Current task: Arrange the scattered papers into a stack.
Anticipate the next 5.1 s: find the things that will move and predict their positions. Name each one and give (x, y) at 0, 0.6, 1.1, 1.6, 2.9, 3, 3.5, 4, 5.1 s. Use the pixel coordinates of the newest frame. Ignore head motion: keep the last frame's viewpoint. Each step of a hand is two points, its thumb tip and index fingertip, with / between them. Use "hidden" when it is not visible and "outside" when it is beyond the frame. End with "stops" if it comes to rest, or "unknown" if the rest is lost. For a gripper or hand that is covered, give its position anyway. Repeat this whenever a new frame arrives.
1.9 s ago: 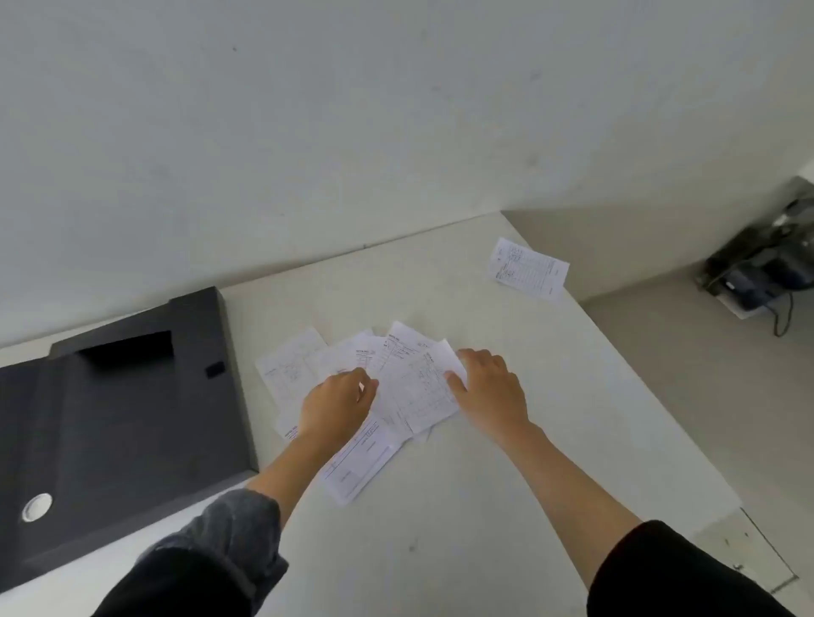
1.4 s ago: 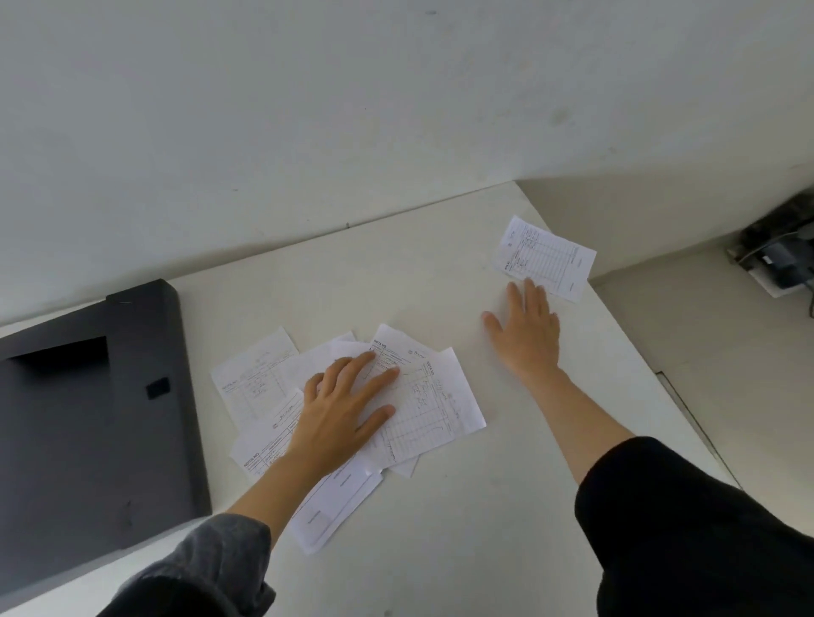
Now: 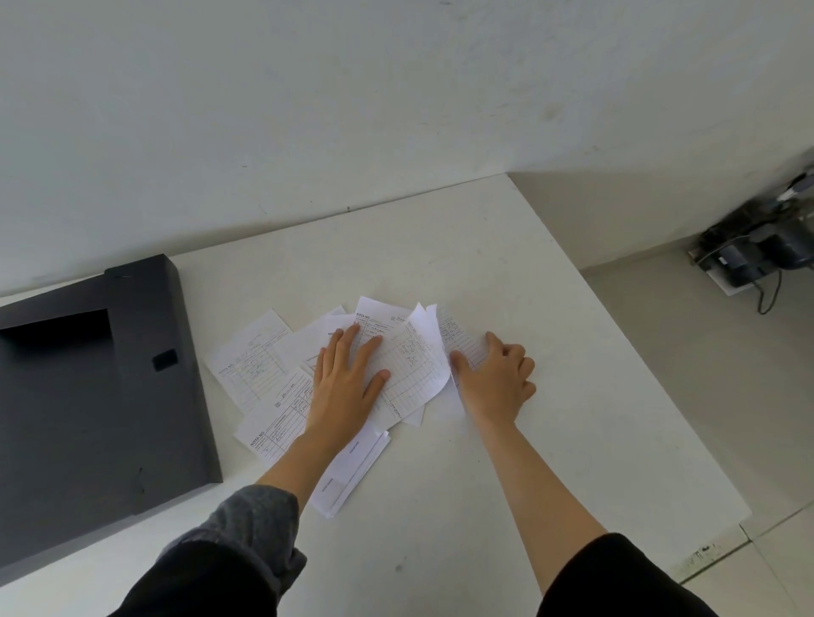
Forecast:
bunch of white paper receipts: (337, 392) (334, 391) (335, 392) (345, 384) (343, 390) (345, 394) (349, 396) (333, 412) (328, 370)
single white paper slip: (458, 356) (468, 372) (420, 353) (408, 318) hidden hidden hidden hidden hidden
left hand: (384, 369)/(375, 337) (379, 359)/(358, 333) (319, 359)/(289, 326) (334, 394)/(298, 336) (324, 395)/(264, 373) (326, 407)/(266, 374) (314, 398)/(253, 381) (255, 417)/(257, 399) (306, 368)/(265, 343)
right hand: (458, 352)/(490, 335) (491, 366)/(511, 365) (421, 335)/(450, 335) (367, 325)/(432, 318) (379, 369)/(414, 331) (384, 373)/(415, 330) (414, 375)/(441, 339) (411, 378)/(438, 341) (342, 369)/(373, 344)

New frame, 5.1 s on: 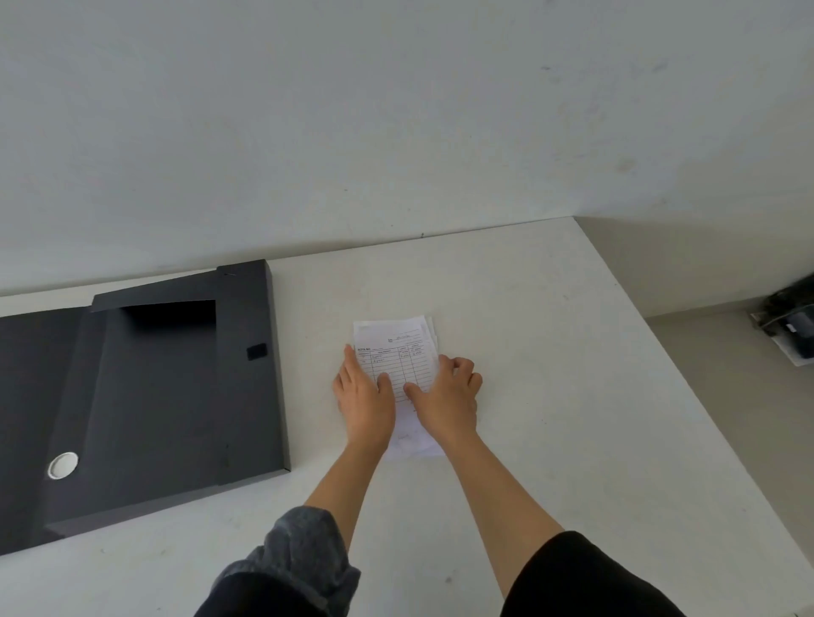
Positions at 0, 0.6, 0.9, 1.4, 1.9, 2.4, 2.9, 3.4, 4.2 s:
bunch of white paper receipts: (397, 379) (400, 398) (396, 390) (412, 367) (412, 308) (415, 307) (421, 328) (421, 339) (420, 302)
left hand: (379, 373)/(344, 346) (374, 377)/(375, 352) (374, 361)/(363, 355) (386, 370)/(378, 319) (377, 311)/(367, 277) (379, 316)/(371, 294) (381, 342)/(387, 325) (384, 345)/(390, 331) (383, 316)/(385, 314)
right hand: (410, 379)/(440, 360) (419, 379)/(431, 366) (425, 371)/(439, 351) (443, 380)/(437, 340) (452, 313)/(452, 291) (454, 318)/(457, 307) (447, 326)/(475, 267) (450, 312)/(459, 261) (456, 283)/(451, 238)

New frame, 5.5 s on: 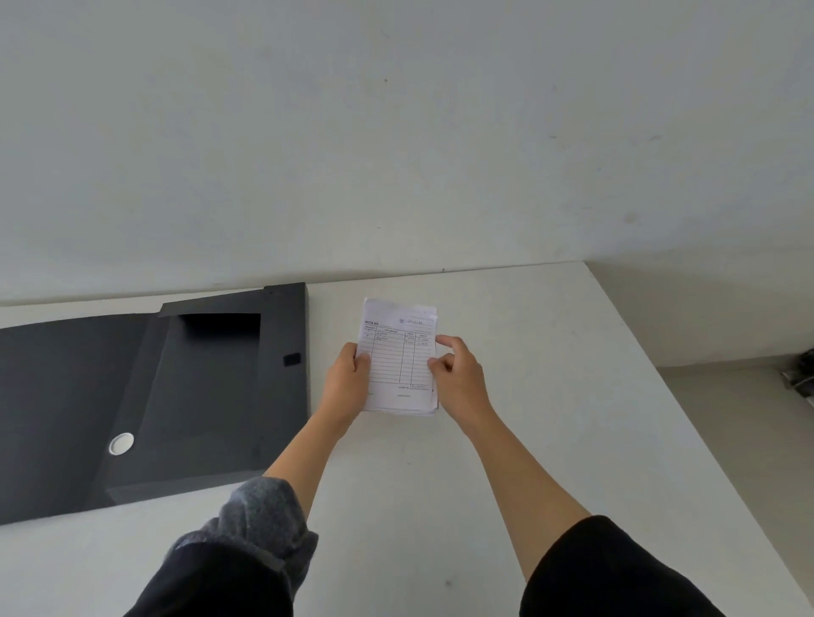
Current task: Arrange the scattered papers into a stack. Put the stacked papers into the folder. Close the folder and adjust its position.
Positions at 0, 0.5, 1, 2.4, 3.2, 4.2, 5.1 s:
bunch of white paper receipts: (398, 357) (217, 370) (203, 375) (219, 391) (219, 391) hidden hidden
black box folder: (201, 394) (201, 394) (201, 394) (203, 393) (285, 379) (427, 385) (415, 386)
left hand: (361, 352)/(372, 359) (184, 378)/(189, 371) (182, 374)/(184, 370) outside (85, 296)/(96, 258) (499, 390)/(480, 350) (382, 398)/(341, 370)
right hand: (435, 357)/(434, 337) (310, 379)/(317, 367) (269, 407)/(301, 372) (113, 453)/(141, 444) (252, 396)/(266, 387) (480, 487)/(524, 456) (483, 452)/(490, 425)

